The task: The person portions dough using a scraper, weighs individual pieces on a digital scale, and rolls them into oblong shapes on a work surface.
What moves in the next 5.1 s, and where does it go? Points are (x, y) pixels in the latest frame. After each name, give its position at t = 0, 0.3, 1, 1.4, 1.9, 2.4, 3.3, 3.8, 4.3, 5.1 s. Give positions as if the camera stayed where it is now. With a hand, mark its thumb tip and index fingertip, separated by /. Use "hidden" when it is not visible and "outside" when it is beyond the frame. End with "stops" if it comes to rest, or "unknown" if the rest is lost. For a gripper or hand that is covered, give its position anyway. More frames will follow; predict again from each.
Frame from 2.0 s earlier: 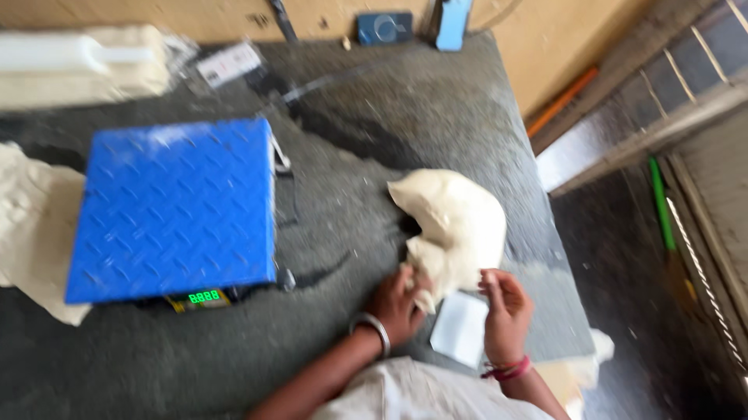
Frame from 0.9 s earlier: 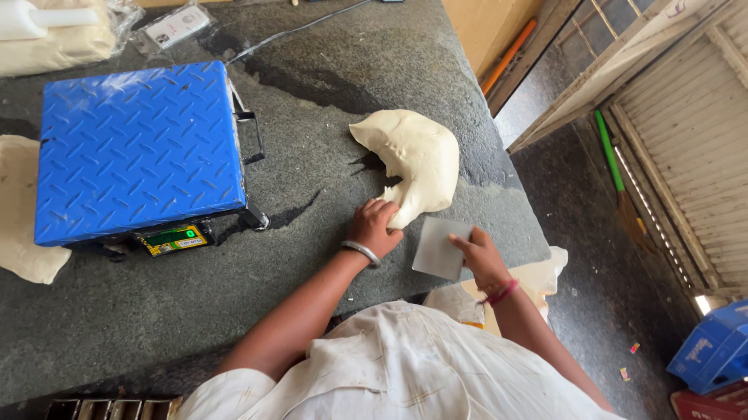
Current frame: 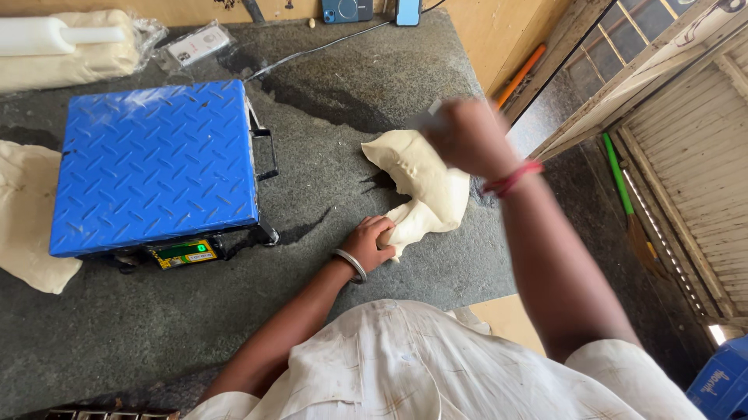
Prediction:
gray rectangular dough scraper: (435, 117) (425, 149) (411, 183) (481, 68) (411, 187) (474, 131) (548, 110) (469, 218) (465, 247) (466, 239)
large curved lump of dough: (425, 181) (416, 174) (421, 163) (425, 165) (431, 159) (427, 156) (416, 166) stops
rounded wrinkled dough portion: hidden hidden hidden hidden hidden hidden (398, 238) (388, 241) (309, 198) (180, 165)
left hand: (393, 248)/(392, 228) (393, 246)/(390, 226) (391, 244)/(389, 221) (392, 242)/(390, 224) (393, 243)/(391, 222) (387, 249)/(385, 233) (390, 262)/(376, 263) (383, 262)/(369, 262) (270, 200)/(264, 217) (378, 280)/(367, 234)
right hand: (422, 133)/(434, 132) (436, 157)/(440, 159) (408, 176)/(415, 176) (459, 96)/(467, 91) (414, 192)/(416, 194) (474, 130)/(478, 125) (495, 124)/(500, 136) (460, 206)/(470, 201) (462, 232)/(463, 231) (464, 225)/(467, 221)

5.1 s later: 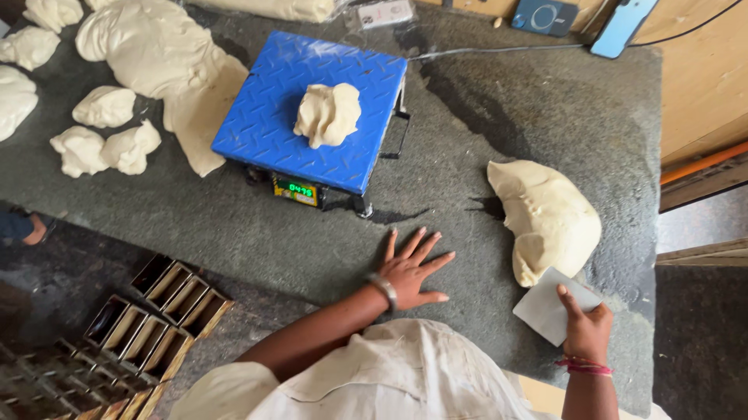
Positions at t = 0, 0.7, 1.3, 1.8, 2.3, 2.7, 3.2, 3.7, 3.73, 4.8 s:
gray rectangular dough scraper: (555, 306) (546, 315) (519, 274) (368, 114) (367, 168) (546, 339) (545, 347) (554, 340) (555, 340) (552, 332)
rounded wrinkled dough portion: (327, 114) (327, 114) (331, 117) (323, 122) (330, 130) (322, 112) (316, 118) (326, 112) stops
tiny dough scrap: hidden hidden hidden hidden hidden hidden hidden (256, 106) (255, 104) (537, 224)
left hand: (445, 297)/(454, 249) (435, 279)/(442, 244) (335, 172)/(325, 161) (356, 208)/(344, 198) (357, 229)/(341, 217) (388, 215)/(374, 210) (322, 175)/(302, 135) (313, 156)/(260, 107) (310, 154)/(257, 108) (527, 295)/(570, 256)
right hand: (562, 290)/(566, 287) (550, 297)/(558, 299) (511, 273)/(522, 266) (339, 122)/(353, 107) (371, 176)/(381, 170) (547, 321)/(552, 323) (554, 329)/(561, 335) (560, 320)/(569, 330) (561, 319)/(570, 328) (557, 314)/(570, 332)

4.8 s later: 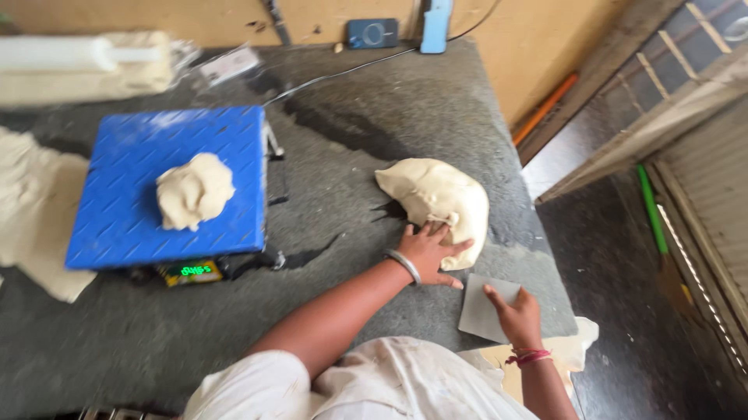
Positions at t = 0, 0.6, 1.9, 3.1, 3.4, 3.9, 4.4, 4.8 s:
gray rectangular dough scraper: (489, 308) (496, 310) (482, 300) (503, 297) (503, 292) (359, 185) (377, 123) (370, 231)
large curved lump of dough: (444, 204) (444, 204) (444, 204) (457, 202) (428, 217) (400, 247) (403, 241) (417, 247)
left hand: (453, 287)/(474, 239) (414, 309)/(427, 268) (77, 310)/(14, 324) (429, 187)/(411, 176) (393, 262)/(376, 257) (369, 281)/(356, 277) (370, 285)/(355, 283) (368, 302)/(356, 294)
right hand: (486, 290)/(503, 301) (495, 292)/(517, 312) (479, 286)/(496, 288) (501, 278)/(509, 279) (497, 273)/(507, 269) (369, 201)/(376, 189) (366, 143)/(376, 126) (358, 230)/(363, 215)

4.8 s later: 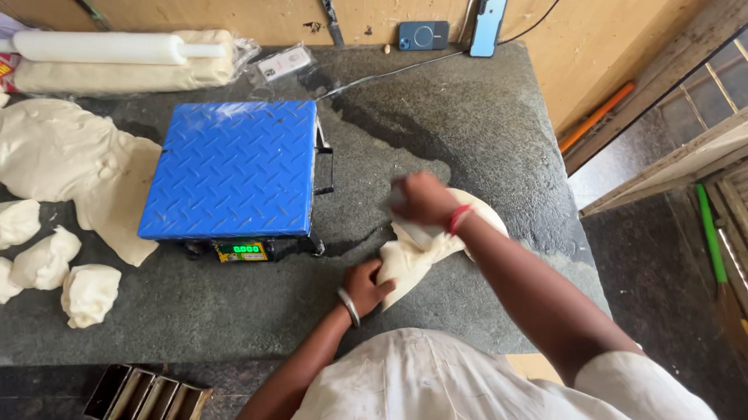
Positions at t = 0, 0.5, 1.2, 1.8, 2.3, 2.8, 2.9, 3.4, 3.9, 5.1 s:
gray rectangular dough scraper: (404, 212) (419, 248) (489, 302) (484, 234) (393, 187) (387, 220) (404, 192) (409, 208) (504, 269) (457, 251)
large curved lump of dough: (450, 231) (462, 216) (438, 219) stops
wedge-shaped dough portion: hidden (383, 276) (257, 160) (247, 172) stops
left hand: (395, 282)/(384, 274) (378, 289)/(367, 284) (305, 202)/(275, 176) (403, 271)/(386, 224) (385, 259)/(368, 221) (397, 280)/(353, 216) (398, 282)/(360, 217) (398, 276)/(370, 220) (386, 280)/(382, 264) (382, 290)/(376, 272)
right hand: (393, 210)/(398, 196) (404, 232)/(412, 226) (484, 280)/(495, 285) (477, 237)/(491, 223) (382, 187)/(390, 171) (381, 239)/(381, 233) (393, 206)/(400, 205) (405, 222)/(408, 207) (502, 244)/(517, 248) (453, 230)/(464, 227)

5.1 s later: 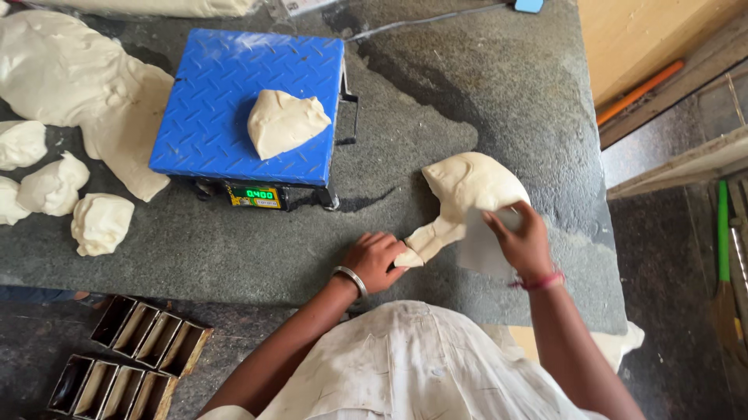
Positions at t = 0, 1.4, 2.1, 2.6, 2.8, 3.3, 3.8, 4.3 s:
gray rectangular dough scraper: (487, 241) (491, 273) (462, 221) (508, 286) (497, 293) (497, 288) stops
small dough scrap: (407, 258) (330, 132) stops
tiny oblong dough scrap: hidden hidden (415, 257) (423, 261) (417, 258) (303, 98) hidden hidden
left hand: (406, 268)/(402, 249) (412, 267)/(405, 223) (401, 276)/(389, 225) (436, 278)/(422, 243) (413, 266)/(417, 232) (296, 133)/(289, 119) (390, 237)/(381, 213) (419, 284)/(404, 227)
right hand: (487, 219)/(499, 218) (494, 255)/(496, 244) (471, 217)/(471, 209) (513, 271)/(517, 267) (497, 275)/(506, 272) (496, 270)/(503, 268) stops

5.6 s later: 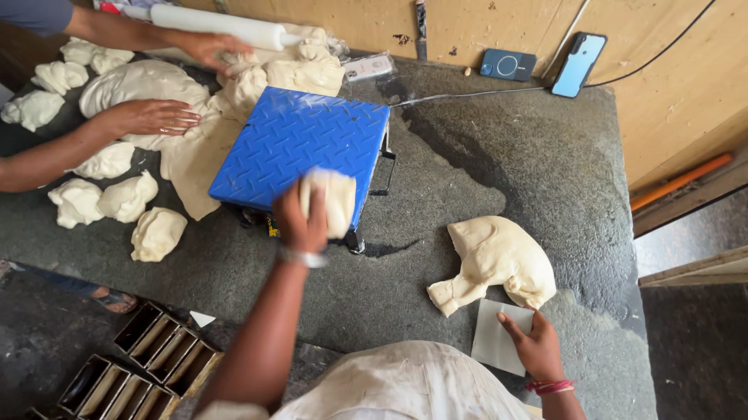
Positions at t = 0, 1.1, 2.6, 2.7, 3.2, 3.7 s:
gray rectangular dough scraper: (501, 336) (497, 314) (475, 195) (471, 195) (443, 259) (485, 164)
wedge-shaped dough portion: (330, 201) (120, 128) hidden hidden hidden hidden
left hand: (330, 189)/(324, 174) (119, 177)/(128, 144) (436, 302)/(428, 267) (435, 301)/(427, 267) (434, 300)/(417, 250) (429, 297)/(420, 251)
right hand: (498, 315)/(510, 314) (495, 294)/(507, 292) (485, 175)/(489, 174) (471, 197)/(476, 191) (440, 265)/(436, 259) (493, 190)/(496, 183)

